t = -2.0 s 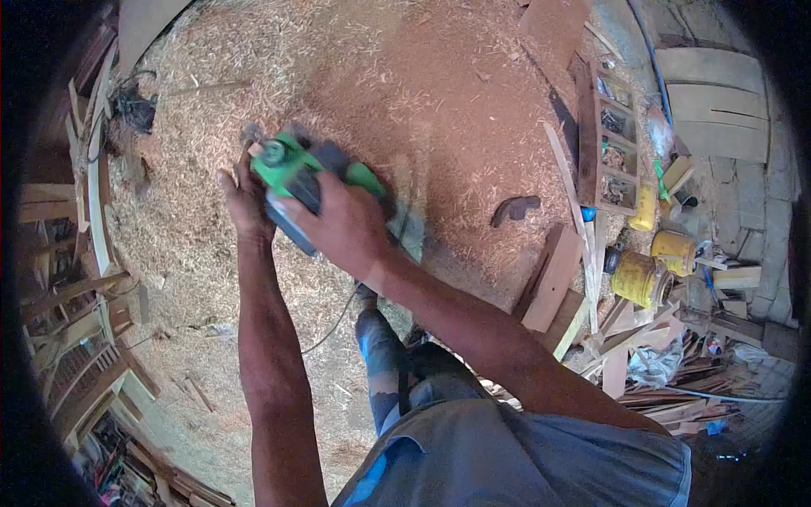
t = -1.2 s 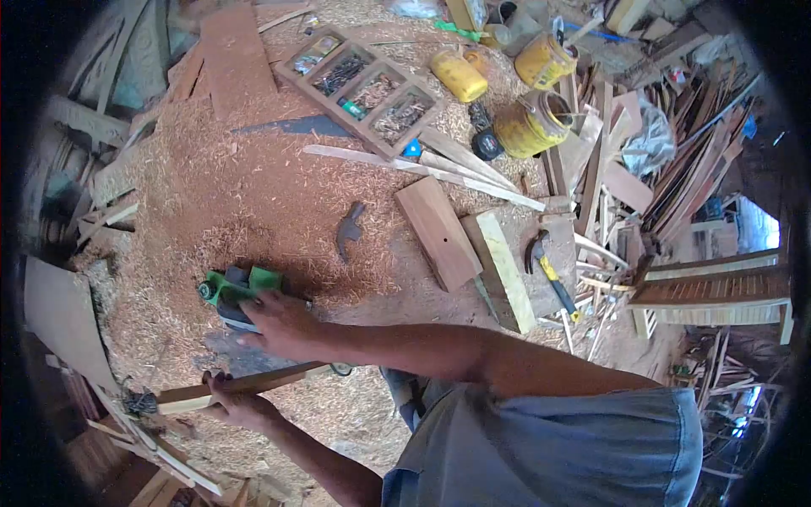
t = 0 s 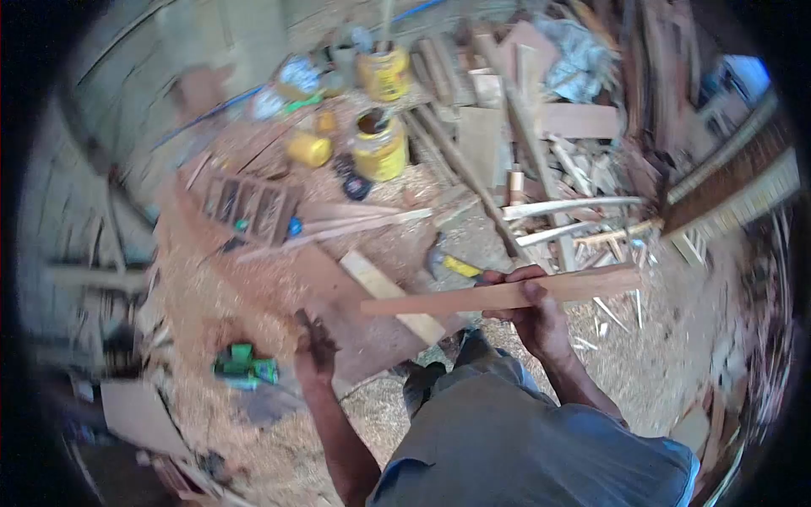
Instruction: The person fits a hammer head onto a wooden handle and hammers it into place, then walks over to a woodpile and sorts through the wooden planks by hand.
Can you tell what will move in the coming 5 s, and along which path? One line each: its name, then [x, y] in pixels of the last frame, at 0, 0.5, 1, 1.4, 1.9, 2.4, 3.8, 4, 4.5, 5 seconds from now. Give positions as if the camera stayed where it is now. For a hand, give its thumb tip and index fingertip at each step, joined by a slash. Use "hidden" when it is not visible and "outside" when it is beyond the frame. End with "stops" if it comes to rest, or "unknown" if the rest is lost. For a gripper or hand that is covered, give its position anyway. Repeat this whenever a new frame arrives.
tapered wooden handle: [504, 294] [483, 322] [507, 308] [501, 322] [494, 325] [511, 362] [333, 246] [296, 269] [286, 274] [294, 289]
dark metal claw hammer head: [313, 333] [319, 347] [325, 351] [322, 346] [321, 356] [324, 341] [346, 307] [324, 326] [342, 312] [330, 344]
yellow and black claw hammer: [459, 265] [459, 265] [459, 265] [459, 265] [459, 265] [459, 265] [459, 265] [459, 265] [473, 274] [460, 291]
left hand: [303, 331]/[309, 318] [299, 354]/[308, 333] [296, 357]/[314, 330] [298, 352]/[312, 327] [304, 358]/[310, 339] [309, 338]/[325, 324] [309, 251]/[325, 233] [284, 269]/[284, 210] [300, 233]/[295, 233] [310, 241]/[302, 235]
right hand: [534, 284]/[514, 278] [542, 296]/[512, 290] [597, 282]/[561, 274] [570, 295]/[537, 289] [549, 296]/[521, 293] [504, 378]/[483, 342] [308, 295]/[324, 250] [306, 297]/[322, 242] [466, 283]/[474, 267] [465, 322]/[492, 287]

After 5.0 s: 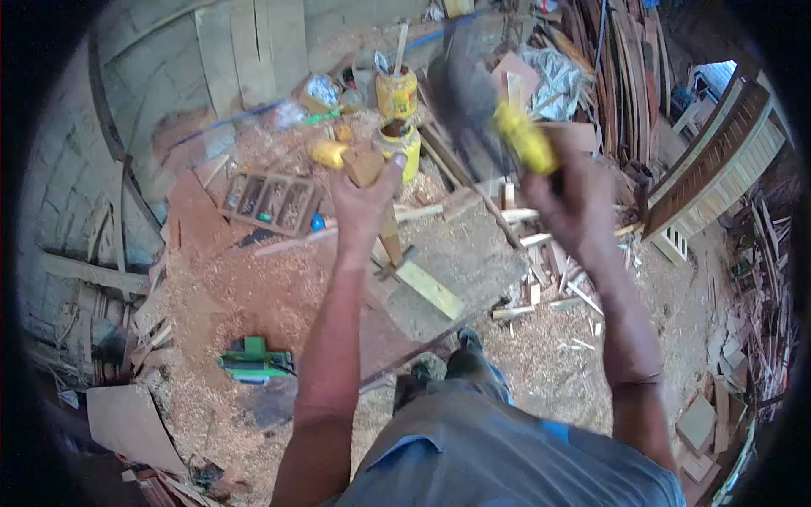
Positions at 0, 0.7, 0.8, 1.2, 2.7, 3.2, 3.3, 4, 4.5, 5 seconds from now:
tapered wooden handle: [376, 203] [373, 209] [374, 204] [374, 218] [326, 205] [250, 307] [247, 315] [343, 234] [387, 221] [384, 222]
dark metal claw hammer head: [394, 264] [389, 273] [387, 269] [386, 273] [398, 250] [332, 304] [327, 308] [421, 269] [433, 268] [425, 266]
yellow and black claw hammer: [526, 139] [580, 25] [665, 18] [439, 148] [475, 258] [464, 274] stops
reddish-brown wooden block: [375, 281] [375, 281] [375, 281] [375, 281] [375, 281] [358, 265] [354, 267] [389, 301] [397, 295] [397, 295]
left hand: [401, 159]/[390, 160] [397, 160]/[390, 162] [396, 161]/[389, 162] [392, 162]/[383, 159] [304, 143]/[296, 151] [197, 273]/[203, 280] [188, 286]/[198, 294] [333, 181]/[318, 186] [388, 170]/[383, 178] [385, 162]/[382, 169]
right hand: [526, 171]/[538, 144] [508, 87]/[528, 42] [604, 26]/[631, 0] [463, 192]/[468, 155] [477, 268]/[486, 266] [372, 306]/[371, 285] [370, 304]/[368, 280] [402, 325]/[411, 302] [441, 308]/[449, 292] [473, 289]/[483, 278]

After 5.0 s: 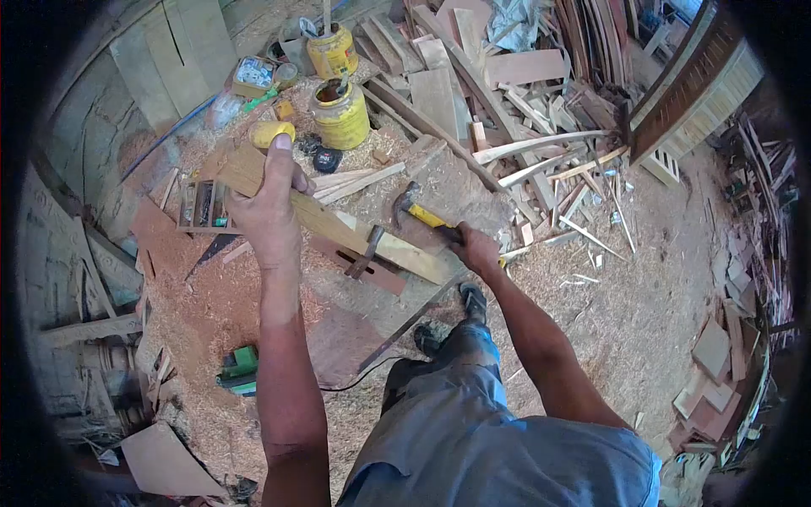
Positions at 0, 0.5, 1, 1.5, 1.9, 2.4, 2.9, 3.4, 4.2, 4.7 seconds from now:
tapered wooden handle: [302, 210] [290, 217] [306, 219] [311, 216] [320, 234] [329, 257] [334, 246] [334, 243] [328, 228] [340, 239]
dark metal claw hammer head: [366, 252] [356, 276] [370, 279] [374, 281] [372, 290] [368, 297] [369, 288] [367, 288] [371, 287] [371, 279]
yellow and black claw hammer: [444, 228] [455, 159] hidden hidden outside [384, 139] [383, 157] [391, 119] [384, 86] [386, 155]
left hand: [284, 137]/[284, 146] [274, 146]/[276, 154] [289, 141]/[288, 152] [311, 148]/[310, 158] [312, 163]/[305, 168] [310, 177]/[306, 192] [320, 164]/[317, 181] [326, 166]/[325, 179] [333, 168]/[334, 177] [336, 172]/[334, 178]
right hand: [453, 247]/[462, 232] [467, 207]/[474, 187] unknown

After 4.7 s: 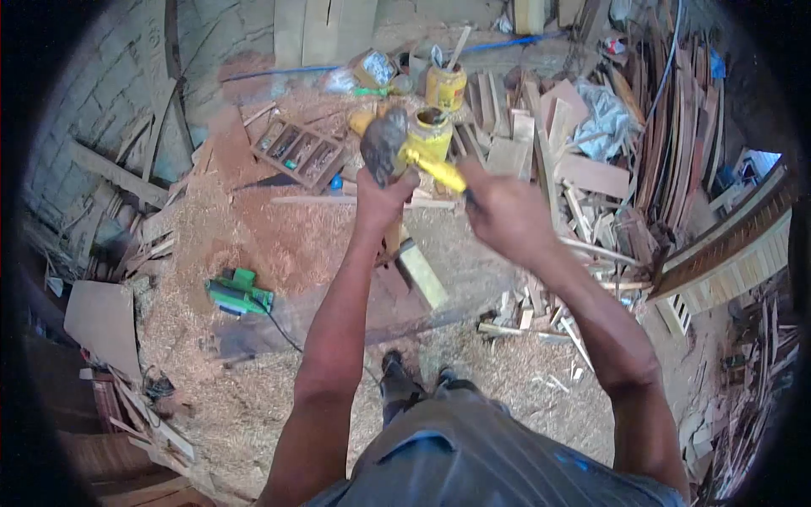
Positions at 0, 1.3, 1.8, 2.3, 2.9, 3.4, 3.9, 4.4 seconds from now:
yellow and black claw hammer: [450, 177] [526, 103] [453, 194] [486, 133] [742, 155] [451, 195] [623, 68] [708, 69]
right hand: [478, 211]/[473, 183] [508, 153]/[525, 111] [471, 226]/[472, 207] [502, 148]/[506, 128] unknown

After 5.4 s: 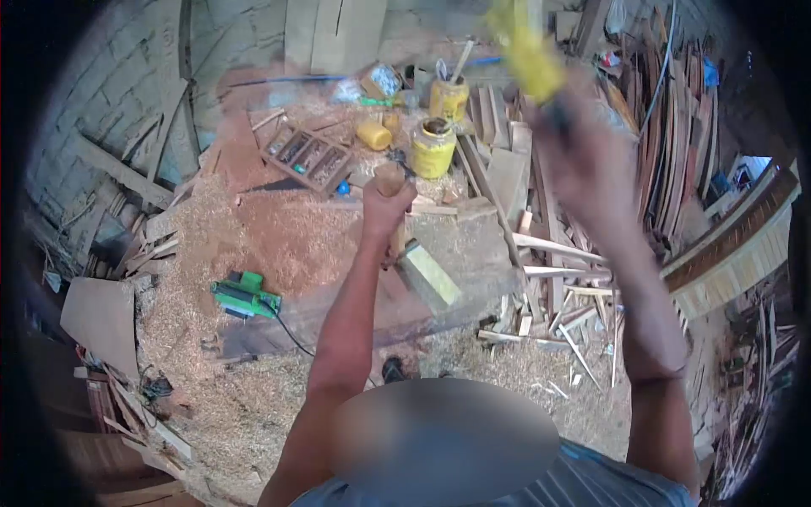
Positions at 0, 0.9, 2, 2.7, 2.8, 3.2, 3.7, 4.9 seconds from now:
yellow and black claw hammer: [537, 74] [582, 92] [500, 133] [649, 100] [623, 114] [657, 81] [482, 171] [456, 211]
left hand: [413, 187]/[407, 193] [416, 183]/[408, 191] [415, 180]/[410, 185] [407, 170]/[399, 182] [414, 173]/[406, 185] [421, 188]/[412, 196] [415, 198]/[408, 197] [422, 207]/[418, 200]
right hand: [537, 117]/[543, 81] [524, 140]/[530, 120] [505, 133]/[512, 114] [619, 77]/[613, 70] [588, 105]/[589, 93] outside [504, 206]/[499, 168] [484, 230]/[482, 217]

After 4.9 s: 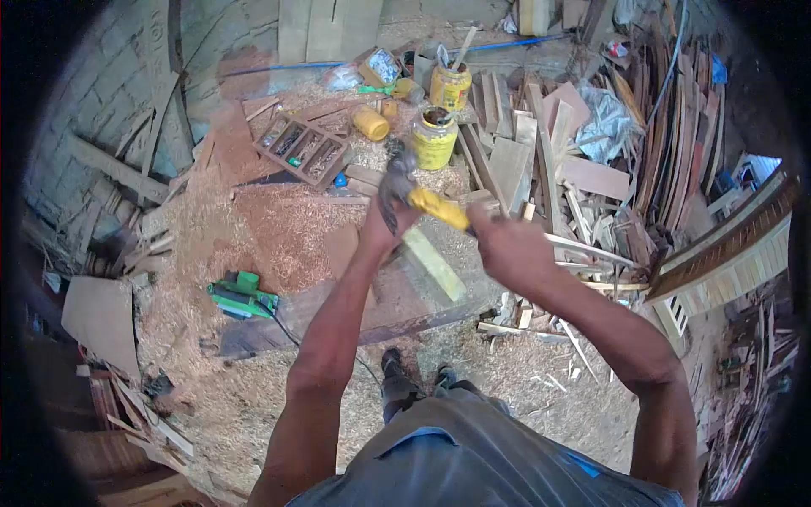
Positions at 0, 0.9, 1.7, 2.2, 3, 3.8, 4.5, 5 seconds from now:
tapered wooden handle: [389, 226] [288, 224] [318, 244] [301, 240] [327, 250] stops
dark metal claw hammer head: hidden [367, 243] [408, 273] [520, 318] [519, 317] [458, 268] [438, 260] [506, 219]
yellow and black claw hammer: [456, 217] [472, 261] [473, 259] [473, 259] [473, 259] [473, 259] [489, 252] [547, 308]
left hand: [420, 208]/[417, 200] [250, 168]/[252, 177] [277, 176]/[284, 193] [255, 229]/[275, 224] [403, 258]/[406, 262] [453, 255]/[471, 269] [444, 267]/[440, 270] [504, 227]/[499, 219]
right hand: [486, 239]/[484, 224] [463, 257]/[479, 246] [413, 263]/[403, 276] [531, 308]/[514, 306] [533, 310]/[512, 308] [460, 288]/[470, 259] [481, 269]/[488, 271] [541, 314]/[542, 319]

